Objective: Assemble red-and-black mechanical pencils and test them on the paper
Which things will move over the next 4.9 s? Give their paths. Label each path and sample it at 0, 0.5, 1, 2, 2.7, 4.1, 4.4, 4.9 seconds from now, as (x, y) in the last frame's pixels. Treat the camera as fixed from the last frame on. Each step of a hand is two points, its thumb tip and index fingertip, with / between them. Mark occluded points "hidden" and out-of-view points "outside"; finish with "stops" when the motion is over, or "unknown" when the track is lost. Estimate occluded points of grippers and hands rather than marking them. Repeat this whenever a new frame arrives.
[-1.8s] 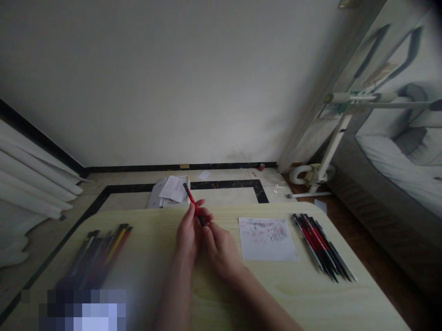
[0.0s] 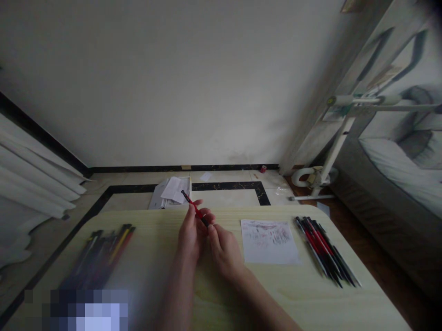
left hand: (195, 208)/(200, 202) (199, 209)/(204, 204) (200, 208)/(203, 207) (198, 208)/(202, 205) (200, 208)/(203, 208) (198, 207)/(201, 208) (202, 206)/(206, 202) (204, 206)/(205, 210)

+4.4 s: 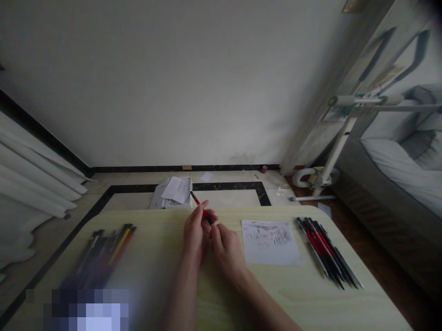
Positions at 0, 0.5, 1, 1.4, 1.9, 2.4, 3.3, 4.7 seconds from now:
right hand: (215, 227)/(209, 238) (216, 228)/(207, 229) (215, 228)/(207, 229) (215, 229)/(209, 234) (212, 228)/(207, 232) (214, 228)/(208, 237) (214, 229)/(208, 235) (212, 231)/(209, 241)

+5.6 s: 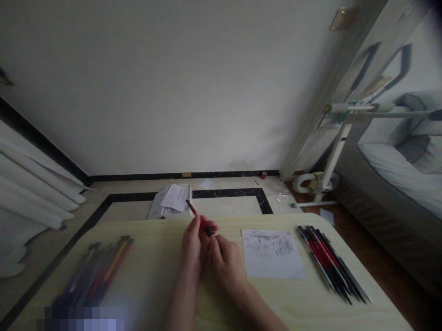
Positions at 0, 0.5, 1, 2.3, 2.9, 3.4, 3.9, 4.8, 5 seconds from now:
right hand: (214, 239)/(210, 253) (214, 240)/(206, 231) (212, 241)/(205, 233) (213, 240)/(205, 242) (211, 241)/(206, 249) (211, 241)/(207, 251) (210, 242)/(207, 251) (213, 240)/(207, 249) (212, 240)/(205, 245)

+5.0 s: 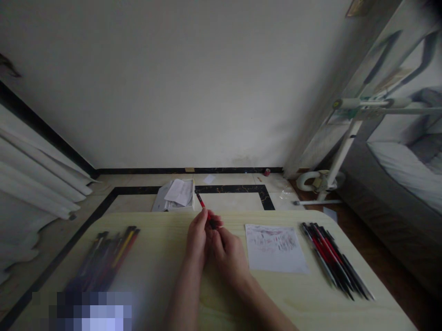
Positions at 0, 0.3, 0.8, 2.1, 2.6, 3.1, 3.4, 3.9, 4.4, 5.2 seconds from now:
left hand: (208, 210)/(211, 215) (206, 210)/(210, 215) (207, 210)/(210, 214) (205, 210)/(210, 215) (205, 210)/(210, 216) (205, 210)/(209, 214) (205, 210)/(210, 216) (205, 209)/(210, 217) (206, 209)/(209, 222) (210, 211)/(214, 227)
right hand: (216, 233)/(209, 237) (216, 233)/(209, 237) (216, 232)/(209, 239) (214, 234)/(212, 246) (213, 236)/(215, 249) (215, 235)/(210, 244) (214, 235)/(213, 248) stops

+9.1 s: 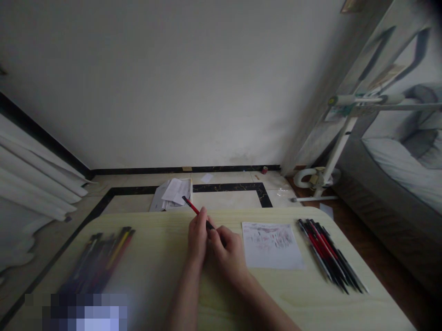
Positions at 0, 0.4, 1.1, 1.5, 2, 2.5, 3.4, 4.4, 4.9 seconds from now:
right hand: (214, 233)/(212, 244) (212, 233)/(211, 243) (214, 232)/(213, 242) (214, 233)/(215, 244) (216, 231)/(215, 245) (215, 232)/(214, 245) (217, 230)/(217, 245) (218, 229)/(215, 239) (216, 230)/(215, 236)

